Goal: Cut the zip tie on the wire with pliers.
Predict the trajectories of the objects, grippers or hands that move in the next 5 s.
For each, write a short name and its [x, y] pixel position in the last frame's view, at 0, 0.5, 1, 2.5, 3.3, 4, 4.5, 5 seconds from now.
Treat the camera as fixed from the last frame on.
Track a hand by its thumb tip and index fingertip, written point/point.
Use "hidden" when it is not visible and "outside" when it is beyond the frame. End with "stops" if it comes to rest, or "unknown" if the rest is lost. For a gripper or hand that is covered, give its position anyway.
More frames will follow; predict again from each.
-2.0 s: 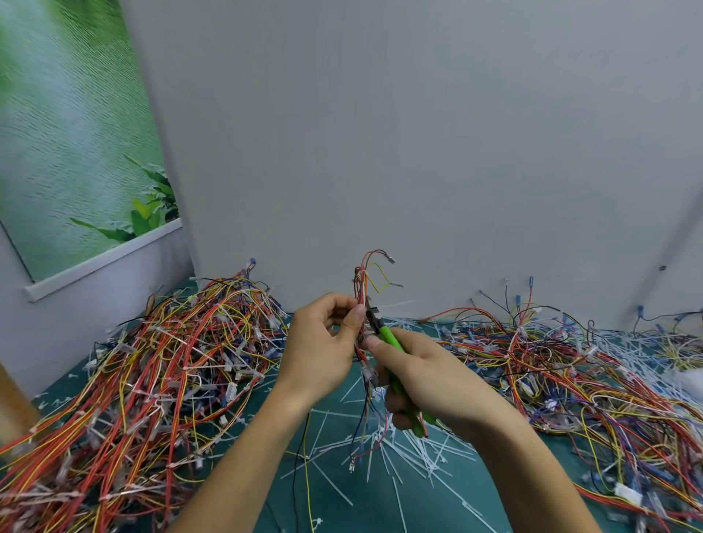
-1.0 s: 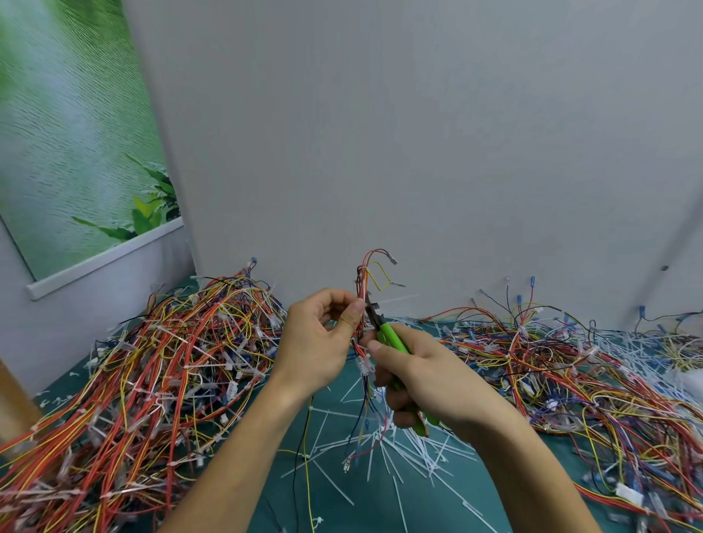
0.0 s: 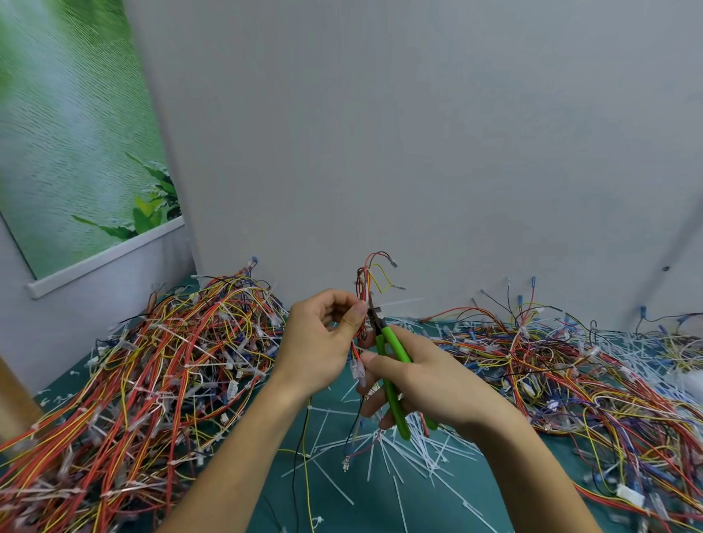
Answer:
right hand: [363, 352]/[363, 353] [366, 351]/[371, 360] [374, 346]/[375, 356] [376, 340]/[385, 359] [366, 344]/[374, 361] [366, 346]/[374, 361] [372, 342]/[382, 361] [374, 341]/[387, 361]

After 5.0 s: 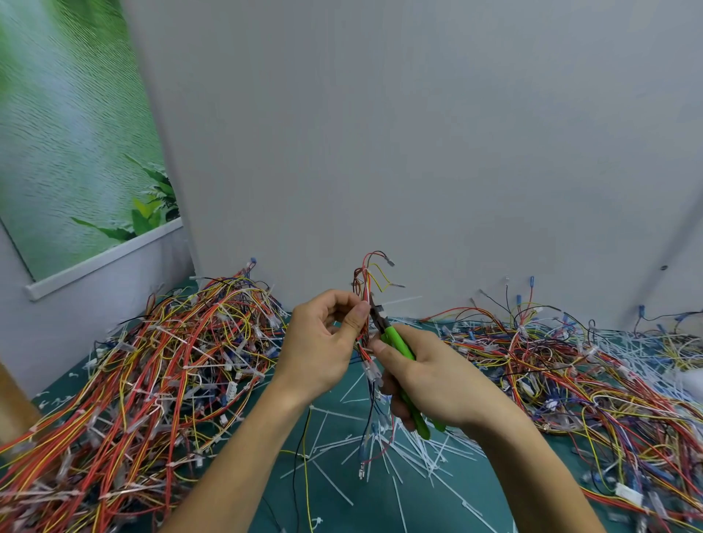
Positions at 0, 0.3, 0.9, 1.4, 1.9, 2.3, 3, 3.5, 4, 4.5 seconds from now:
right hand: [373, 341]/[386, 361] [369, 345]/[379, 362] [376, 346]/[382, 359] [375, 353]/[381, 359] [368, 353]/[374, 364] [364, 348]/[372, 361] [361, 346]/[370, 361] [371, 343]/[385, 362] [366, 347]/[376, 366] [369, 350]/[375, 366]

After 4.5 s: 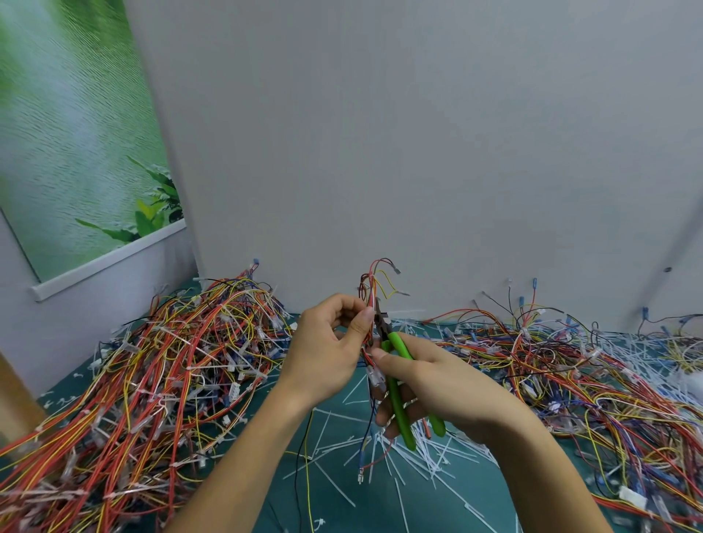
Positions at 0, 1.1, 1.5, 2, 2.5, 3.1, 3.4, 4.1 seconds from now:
green-handled cutting pliers: [399, 360] [404, 358] [398, 358] [399, 357] [402, 356] [398, 357] [393, 357] [418, 345]
left hand: [371, 309]/[371, 312] [370, 309]/[370, 311] [369, 307]/[369, 311] [366, 306]/[366, 308] [366, 306]/[366, 309] [361, 303]/[362, 306] stops
right hand: [370, 352]/[377, 367] [374, 347]/[386, 364] [367, 350]/[379, 366] [371, 345]/[383, 364] [372, 345]/[383, 362] [368, 345]/[381, 361] [364, 347]/[374, 365] [391, 339]/[392, 349]

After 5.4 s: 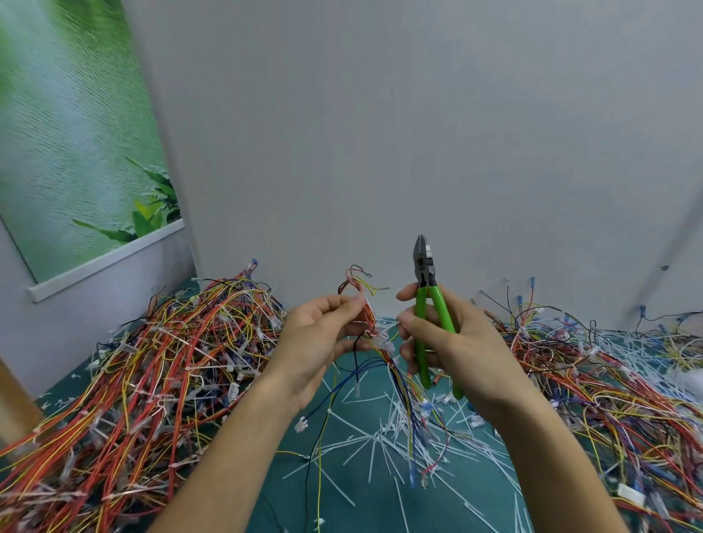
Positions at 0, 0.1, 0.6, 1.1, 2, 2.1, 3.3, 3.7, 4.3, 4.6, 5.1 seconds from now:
green-handled cutting pliers: [432, 308] [435, 306] [430, 314] [425, 330] [452, 300] [452, 298] [437, 301] [453, 289] [471, 297] [434, 351] [427, 364]
multicolored wire harness with zip ties: [377, 339] [379, 339] [374, 343] [368, 354] [394, 347] [393, 347] [383, 363] [387, 365] [397, 357] [377, 347] [373, 346]
left hand: [362, 299]/[365, 305] [357, 298]/[367, 307] [371, 309]/[362, 299] [353, 298]/[348, 299] [346, 301]/[339, 292] [356, 310]/[347, 292] [392, 324]/[391, 326] [390, 320]/[396, 322] [382, 314]/[391, 317] [365, 296]/[378, 303] [364, 295]/[374, 305]
right hand: [400, 315]/[397, 301] [402, 317]/[401, 301] [402, 333]/[394, 311] [397, 349]/[391, 330] [418, 314]/[415, 292] [418, 313]/[416, 289] [403, 309]/[411, 312] [414, 298]/[416, 290] [443, 290]/[428, 291] [406, 343]/[379, 364] [394, 355]/[377, 372]

